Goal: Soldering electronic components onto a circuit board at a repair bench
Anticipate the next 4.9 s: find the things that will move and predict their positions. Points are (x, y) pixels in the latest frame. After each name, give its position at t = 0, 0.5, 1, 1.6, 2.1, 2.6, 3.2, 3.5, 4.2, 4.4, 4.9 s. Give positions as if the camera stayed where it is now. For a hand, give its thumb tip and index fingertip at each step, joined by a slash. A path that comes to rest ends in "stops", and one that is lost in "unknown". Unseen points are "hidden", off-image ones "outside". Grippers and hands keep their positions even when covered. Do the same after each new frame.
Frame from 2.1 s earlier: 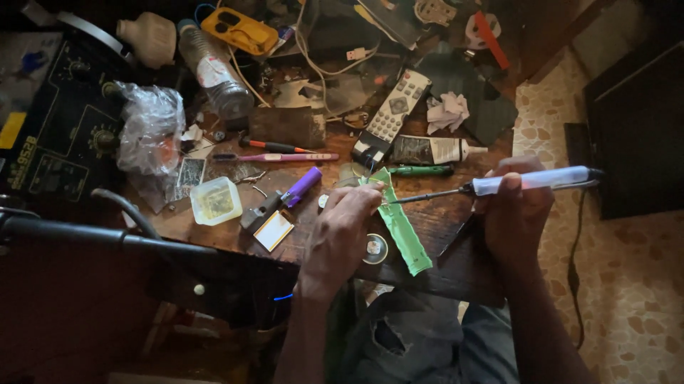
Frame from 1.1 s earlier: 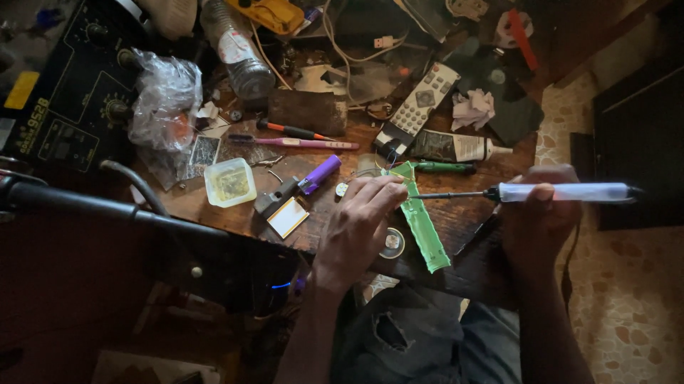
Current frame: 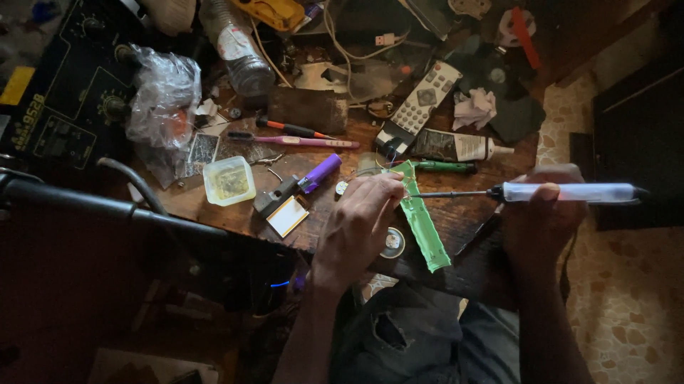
soldering iron with translucent white handle: (534, 192) (537, 191) (540, 194) (541, 227) (536, 244) (516, 256) (506, 258) (505, 258) (508, 260) (510, 258) (519, 240)
purple cylindrical battery with wires: (320, 173) (320, 173) (320, 173) (320, 173) (320, 173) (320, 173) (320, 173) (320, 173) (320, 173) (320, 173) (331, 160)
left hand: (400, 199)/(402, 195) (376, 205)/(399, 184) (391, 191)/(393, 183) (395, 195)/(391, 193) (393, 196)/(392, 196) (389, 190)/(388, 189) (386, 188)/(383, 189) (384, 190)/(380, 190) (385, 187)/(383, 191) (378, 186)/(379, 188) (370, 198)/(381, 190)
right hand: (550, 189)/(523, 187) (554, 188)/(528, 184) (559, 192)/(534, 184) (547, 225)/(543, 214) (542, 242)/(536, 223) (526, 261)/(521, 238) (508, 268)/(504, 239) (502, 256)/(493, 236) (510, 262)/(504, 239) (519, 267)/(516, 245) (505, 239)/(509, 232)

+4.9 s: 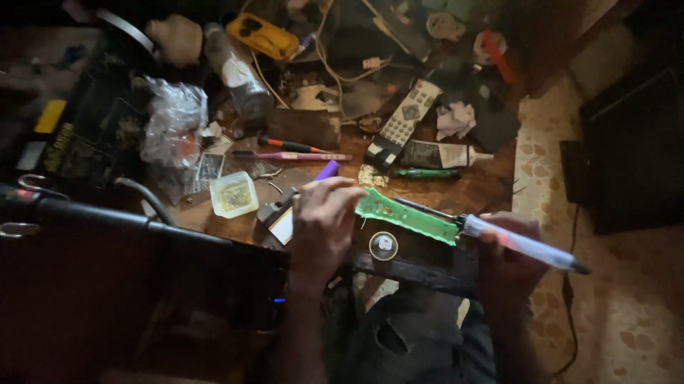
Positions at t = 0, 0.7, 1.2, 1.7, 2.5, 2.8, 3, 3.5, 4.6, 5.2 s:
soldering iron with translucent white handle: (492, 233) (479, 269) (478, 249) (471, 248) (485, 254) (483, 254) (480, 252) (478, 251) (479, 253) (491, 251)
long green plastic casing: (407, 218) (421, 223) (418, 211) (413, 191) (420, 195) (419, 202) stops
left hand: (360, 203)/(369, 195) (378, 224)/(394, 212) (384, 217)/(376, 202) (372, 206)/(370, 199) (389, 207)/(388, 205) (385, 207)/(382, 205) (384, 206)/(381, 203) (383, 205)/(381, 203) (383, 205)/(379, 204) (374, 204)/(373, 204)
right hand: (478, 232)/(484, 226) (480, 264)/(483, 259) (476, 240)/(479, 236) (468, 236)/(468, 238) (484, 244)/(480, 244) (481, 244)/(479, 244) (479, 243)/(477, 244) (475, 240)/(473, 242) (477, 243)/(473, 245) (492, 243)/(488, 242)

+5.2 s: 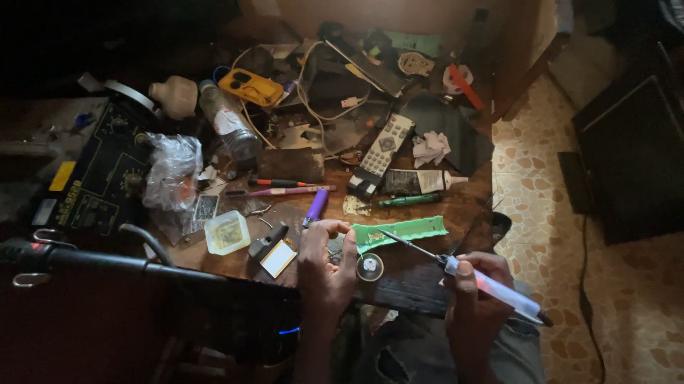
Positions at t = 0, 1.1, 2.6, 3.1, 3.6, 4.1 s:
left hand: (349, 235)/(349, 235) (300, 235)/(300, 232) (368, 248)/(369, 232) (367, 248)/(367, 234) stops

